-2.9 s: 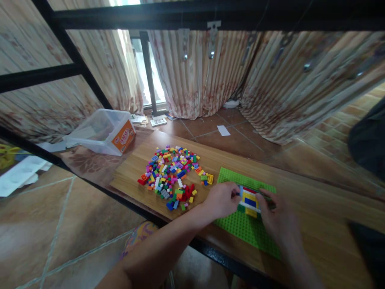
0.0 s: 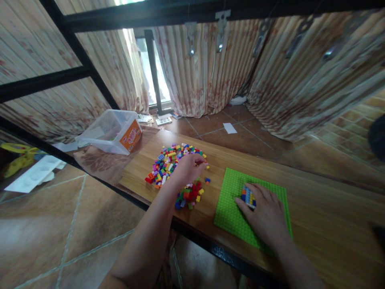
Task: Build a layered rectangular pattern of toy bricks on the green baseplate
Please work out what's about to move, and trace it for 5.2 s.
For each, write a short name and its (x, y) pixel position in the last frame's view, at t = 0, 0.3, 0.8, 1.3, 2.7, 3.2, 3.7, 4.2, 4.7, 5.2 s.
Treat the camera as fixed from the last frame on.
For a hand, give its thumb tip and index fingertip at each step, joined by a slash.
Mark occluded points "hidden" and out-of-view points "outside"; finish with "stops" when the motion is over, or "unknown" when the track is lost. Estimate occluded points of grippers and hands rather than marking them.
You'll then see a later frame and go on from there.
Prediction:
lime green brick: hidden hidden hidden hidden (231, 185) (210, 188) stops
dark green brick: hidden hidden hidden hidden hidden hidden hidden hidden (220, 180) (212, 179)
left hand: (205, 165)/(205, 167) (186, 202)/(191, 192) (189, 175)/(189, 175) (188, 158)/(187, 155) (231, 184)/(229, 183) (183, 172)/(188, 169) (193, 179)/(198, 171) (199, 179)/(203, 172) (223, 187)/(224, 186) (215, 181)/(219, 177)
right hand: (238, 198)/(245, 186) (238, 198)/(244, 186) (237, 197)/(243, 186) (169, 228)/(165, 219) (227, 189)/(224, 179) (210, 194)/(209, 182) (211, 192)/(208, 183) (214, 186)/(212, 179) (224, 182)/(222, 178) (229, 181)/(227, 177)

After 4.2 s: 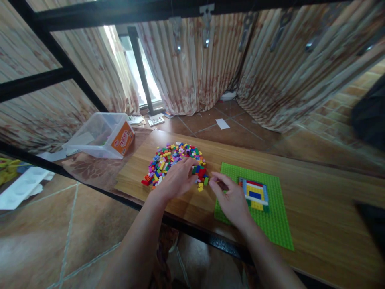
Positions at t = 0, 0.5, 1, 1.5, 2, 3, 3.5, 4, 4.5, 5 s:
dark green brick: hidden (217, 176) (209, 175) (209, 178) (206, 175) (205, 178) (205, 176) (206, 175) (206, 174) (230, 179)
small red brick: hidden hidden (223, 179) (222, 181) (219, 184) (217, 185) (207, 175) (200, 166) (235, 184) (289, 191)
light and dark blue brick piece: hidden (223, 174) (221, 177) (224, 175) (220, 174) (214, 176) (187, 164) hidden hidden hidden
left hand: (196, 177)/(200, 169) (220, 182)/(221, 181) (212, 177)/(216, 173) (221, 182)/(221, 188) (218, 177)/(218, 182) (214, 182)/(213, 188) (187, 169)/(186, 173) (185, 166)/(188, 171) (213, 175)/(217, 180) (233, 185)/(237, 180)
right hand: (211, 182)/(209, 175) (221, 177)/(218, 173) (226, 176)/(223, 172) (224, 176)/(222, 172) (221, 178)/(217, 172) (218, 179)/(212, 180) (197, 166)/(195, 164) (200, 166)/(194, 161) (233, 187)/(234, 179) (288, 195)/(286, 188)

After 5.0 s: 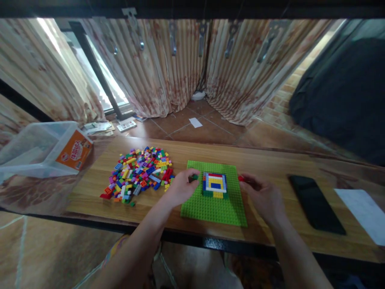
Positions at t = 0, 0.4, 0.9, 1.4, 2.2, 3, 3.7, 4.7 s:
dark green brick: (194, 177) (196, 179) (198, 182) (199, 184) (198, 186) (198, 185) (205, 195) (214, 193)
small red brick: (241, 178) (231, 183) (211, 194) (207, 193) (205, 193) (208, 192) (211, 194) hidden
left hand: (197, 182)/(201, 176) (197, 186)/(202, 177) (198, 189)/(203, 179) (198, 190)/(204, 182) (199, 194)/(205, 185) (206, 191)/(205, 189) (209, 178)/(211, 167) (210, 190)/(207, 182)
right hand: (239, 182)/(239, 176) (230, 187)/(228, 181) (212, 196)/(206, 192) (207, 196)/(204, 189) (209, 195)/(207, 192) (210, 195)/(206, 192) (206, 196)/(201, 192) (218, 194)/(216, 192)

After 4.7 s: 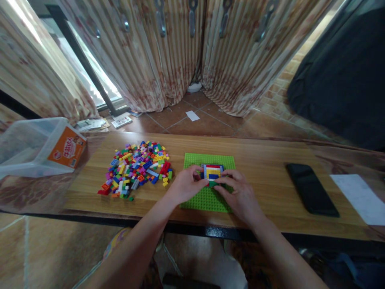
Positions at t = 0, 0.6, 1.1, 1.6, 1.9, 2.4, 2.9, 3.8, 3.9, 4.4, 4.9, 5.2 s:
lime green brick: (170, 174) (170, 174) (170, 174) (170, 174) (170, 174) (169, 178) (174, 180) (223, 185) stops
left hand: (207, 182)/(205, 173) (211, 182)/(202, 173) (209, 182)/(202, 173) (204, 173)/(202, 174) (160, 143)/(161, 151) (152, 145)/(153, 148) (164, 151)/(165, 151) (199, 172)/(200, 174) stops
right hand: (216, 185)/(214, 183) (218, 180)/(220, 179) (216, 180)/(222, 182) (235, 165)/(234, 174) (212, 177)/(210, 179) (170, 183)/(165, 175) (175, 183)/(168, 179) (225, 185)/(223, 179) (225, 184)/(223, 178) (226, 184)/(223, 184) stops

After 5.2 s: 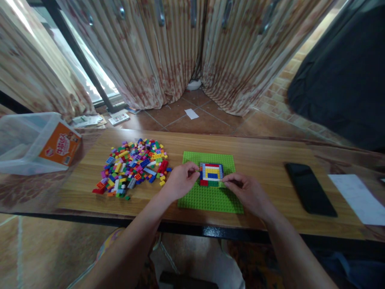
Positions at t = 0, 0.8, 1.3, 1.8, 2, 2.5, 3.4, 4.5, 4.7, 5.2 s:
green baseplate with brick pattern: (209, 181) (209, 181) (209, 181) (209, 181) (209, 181) (209, 181) (216, 185) (212, 182) stops
lime green brick: (221, 184) (221, 183) (222, 184) (221, 184) (221, 183) (202, 167) stops
left hand: (198, 174)/(199, 175) (200, 174)/(203, 174) (215, 187)/(221, 184) (214, 187)/(220, 186) (217, 189)/(220, 186) (208, 187)/(210, 168) (219, 203)/(212, 166) (190, 169)/(194, 156) (168, 159)/(170, 157) (142, 168)/(147, 163)
right hand: (225, 183)/(221, 183) (224, 180)/(222, 181) (225, 181)/(225, 188) (223, 181)/(224, 187) (223, 180)/(224, 187) (233, 168)/(228, 167) (229, 172)/(224, 166) (226, 172)/(223, 169) (224, 170)/(223, 169) (221, 168)/(222, 168)

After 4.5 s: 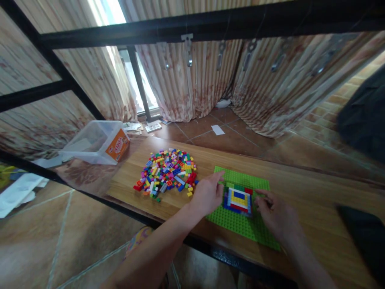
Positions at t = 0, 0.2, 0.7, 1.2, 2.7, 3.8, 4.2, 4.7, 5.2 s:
left hand: (219, 185)/(225, 173) (198, 171)/(200, 170) (174, 174)/(178, 171) (188, 169)/(193, 164) (218, 185)/(220, 189) (210, 175)/(210, 182) (188, 170)/(192, 173) (185, 182)/(194, 174) (193, 178)/(196, 178)
right hand: (258, 197)/(254, 192) (256, 194)/(254, 192) (252, 191)/(252, 191) (259, 189)/(255, 188) (233, 189)/(234, 187) (260, 182)/(257, 181) (262, 184)/(258, 183) (255, 186)/(252, 185) (254, 185)/(251, 185)

